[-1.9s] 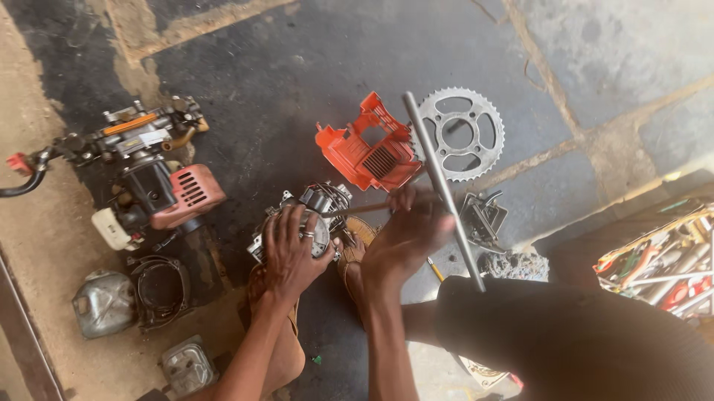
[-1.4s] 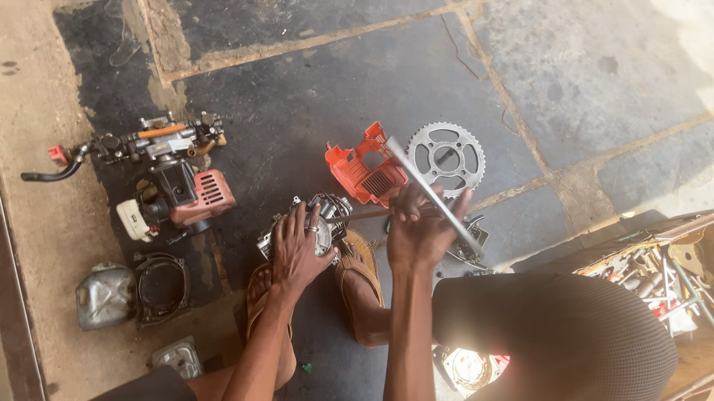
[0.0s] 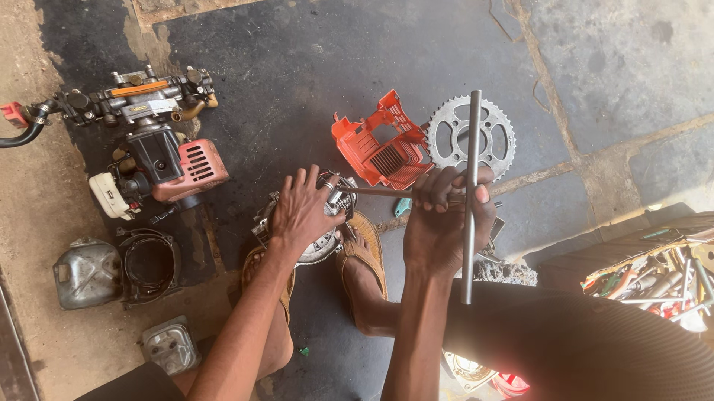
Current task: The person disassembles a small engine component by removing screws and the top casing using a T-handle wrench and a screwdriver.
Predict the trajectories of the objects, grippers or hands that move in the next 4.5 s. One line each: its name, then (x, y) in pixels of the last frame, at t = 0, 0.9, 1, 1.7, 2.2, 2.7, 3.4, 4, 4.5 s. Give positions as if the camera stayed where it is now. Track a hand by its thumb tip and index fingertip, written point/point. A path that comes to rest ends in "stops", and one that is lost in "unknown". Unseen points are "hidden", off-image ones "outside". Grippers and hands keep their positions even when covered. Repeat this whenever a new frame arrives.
steel T-handle wrench: (463, 197) (448, 169) (449, 163) (433, 154) (409, 171) (424, 164) (448, 163) (422, 177) (414, 143)
right hand: (482, 189)/(460, 193) (457, 151)/(448, 157) (456, 143)/(447, 149) (435, 144)/(439, 143) (382, 120)/(402, 159) (444, 126)/(418, 150) (459, 148)/(428, 154) (429, 141)/(412, 149) (452, 153)/(430, 108)

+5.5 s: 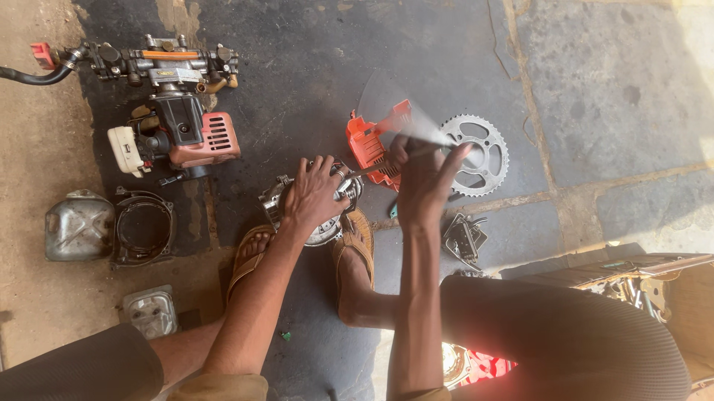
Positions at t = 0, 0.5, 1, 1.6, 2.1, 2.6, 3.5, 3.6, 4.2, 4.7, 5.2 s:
steel T-handle wrench: (418, 139) (463, 156) (428, 162) (462, 145) (448, 167) (468, 173) (491, 183) (483, 185) (479, 191) stops
right hand: (463, 149)/(415, 125) (452, 154)/(447, 132) (469, 140)/(438, 150) (480, 155)/(451, 143) (485, 150)/(438, 159) (497, 150)/(450, 179) (526, 162)/(474, 185) (515, 164)/(471, 184) (512, 177)/(458, 190) stops

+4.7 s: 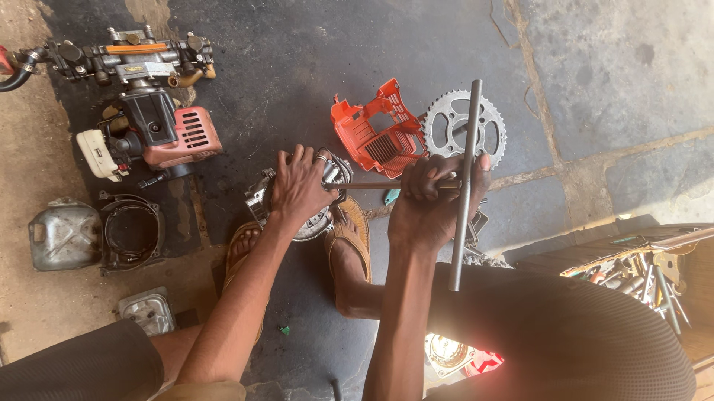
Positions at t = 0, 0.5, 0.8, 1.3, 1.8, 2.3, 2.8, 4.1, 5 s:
steel T-handle wrench: (457, 185) (458, 184) (452, 183) (439, 178) (435, 176) (447, 178) (479, 191) (473, 176) (459, 137)
right hand: (491, 164)/(438, 183) (490, 163)/(443, 182) (484, 165)/(435, 182) (391, 166)/(448, 132) (466, 178)/(437, 181) (456, 175)/(434, 175) (514, 193)/(475, 193) (506, 175)/(466, 182) (495, 142)/(456, 145)

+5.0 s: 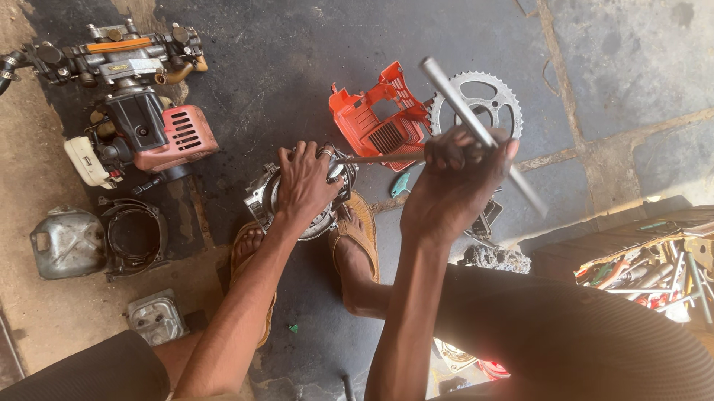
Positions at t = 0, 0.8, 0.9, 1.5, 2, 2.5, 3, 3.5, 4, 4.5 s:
steel T-handle wrench: (474, 143) (466, 131) (473, 151) (463, 150) (462, 164) (489, 170) (494, 178) (487, 181) (520, 203) (634, 328)
left hand: (341, 180)/(324, 153) (339, 178)/(322, 147) (338, 178)/(323, 148) (339, 179)/(321, 156) (341, 180)/(325, 152) (340, 180)/(325, 148) (340, 175)/(328, 147) (341, 174)/(332, 149) (343, 174)/(332, 146) (358, 211)/(357, 188)
right hand: (517, 149)/(470, 150) (517, 143)/(478, 138) (524, 143)/(476, 149) (416, 141)/(474, 112) (490, 164)/(456, 148) (511, 173)/(465, 174) (528, 188)/(478, 179) (523, 180)/(471, 182) (562, 204)/(503, 201) outside/(628, 324)

